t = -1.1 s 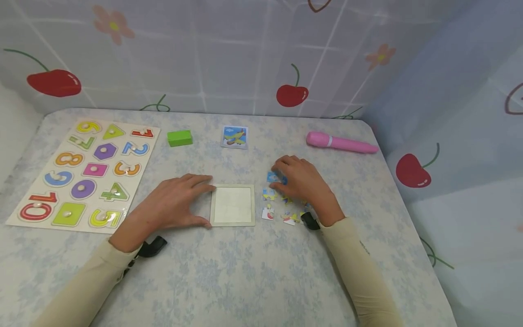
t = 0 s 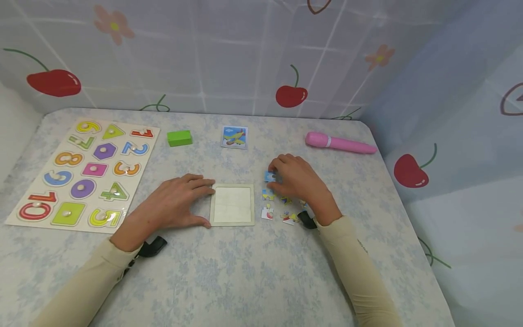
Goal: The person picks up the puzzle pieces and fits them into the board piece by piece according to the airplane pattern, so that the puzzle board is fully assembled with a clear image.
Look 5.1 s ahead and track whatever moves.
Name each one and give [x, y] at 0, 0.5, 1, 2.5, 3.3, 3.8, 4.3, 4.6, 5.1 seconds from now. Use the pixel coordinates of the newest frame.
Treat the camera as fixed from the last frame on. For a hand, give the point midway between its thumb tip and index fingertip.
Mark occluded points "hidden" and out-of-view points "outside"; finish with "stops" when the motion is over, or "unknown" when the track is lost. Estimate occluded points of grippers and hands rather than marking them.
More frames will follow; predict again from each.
blue cloud corner puzzle piece: [270, 177] [253, 181] [235, 188] [221, 193] stops
blue sky edge puzzle piece: [287, 181] [287, 181] [287, 181] [287, 181] [287, 181] [287, 181] [288, 181] [284, 178] [270, 177]
right hand: [272, 179] [255, 183] [237, 190] [229, 193] [272, 177] [287, 180] [290, 181] [287, 180] [273, 179]

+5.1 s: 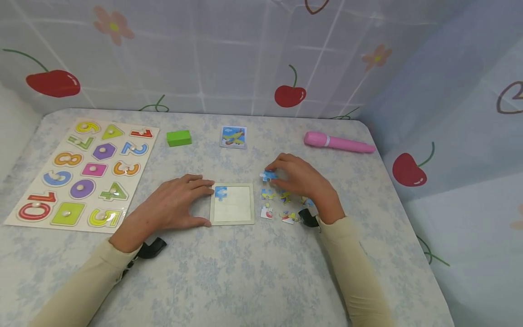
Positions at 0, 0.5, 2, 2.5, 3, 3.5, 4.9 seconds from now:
blue sky edge puzzle piece: [269, 176] [252, 179] [231, 190] stops
right hand: [272, 179] [255, 181] [235, 194] [241, 191] [259, 183] [279, 177] [304, 182]

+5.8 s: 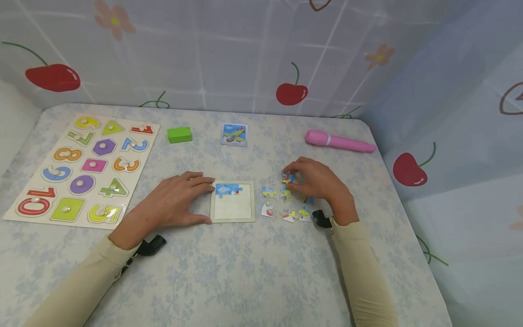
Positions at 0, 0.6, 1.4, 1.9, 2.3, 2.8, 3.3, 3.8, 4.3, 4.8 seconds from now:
red airplane tail corner puzzle piece: [288, 179] [268, 178] [251, 187] [246, 188] stops
blue and yellow airplane wing puzzle piece: [269, 193] [269, 193] [269, 193] [269, 193] [269, 193] [269, 193] [269, 193] [268, 192] [268, 191] [256, 190]
right hand: [288, 181] [268, 182] [250, 190] [247, 191] [246, 193] [248, 193] [266, 189] [270, 193] [269, 192] [259, 191]

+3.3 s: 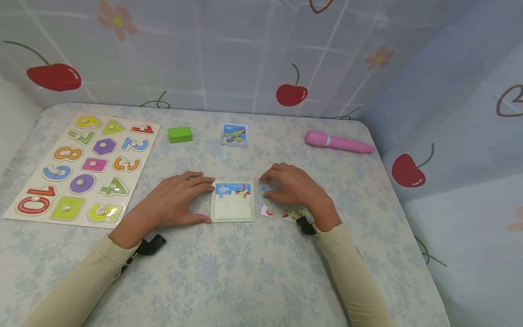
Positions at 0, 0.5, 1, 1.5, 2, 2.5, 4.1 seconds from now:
blue and yellow airplane wing puzzle piece: [266, 190] [268, 192] [268, 191] [256, 190] [244, 190] [232, 196] [222, 199]
right hand: [266, 190] [270, 193] [269, 192] [259, 191] [247, 191] [234, 197] [224, 203]

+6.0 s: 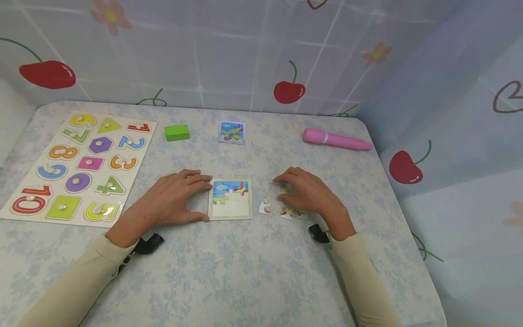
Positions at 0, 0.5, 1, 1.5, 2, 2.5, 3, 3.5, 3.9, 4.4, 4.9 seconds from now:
yellow airplane body puzzle piece: [284, 189] [285, 191] [281, 190] [267, 189] [249, 192] [237, 195] [231, 197] stops
right hand: [279, 192] [284, 196] [281, 194] [267, 192] [250, 195] [237, 199] [232, 201] [230, 202] [232, 202] [246, 194] [266, 193]

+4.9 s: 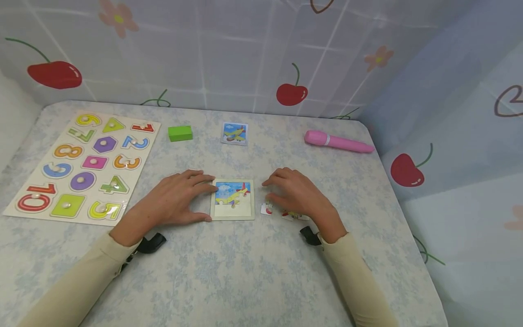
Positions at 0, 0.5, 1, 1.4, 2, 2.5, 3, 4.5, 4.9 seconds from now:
blue, white and yellow edge puzzle piece: [307, 198] [307, 198] [307, 198] [307, 197] [307, 197] [292, 194] [270, 192] [245, 198] [245, 198]
right hand: [268, 194] [287, 194] [302, 198] [308, 201] [308, 199] [295, 197] [273, 195] [247, 202] [248, 201]

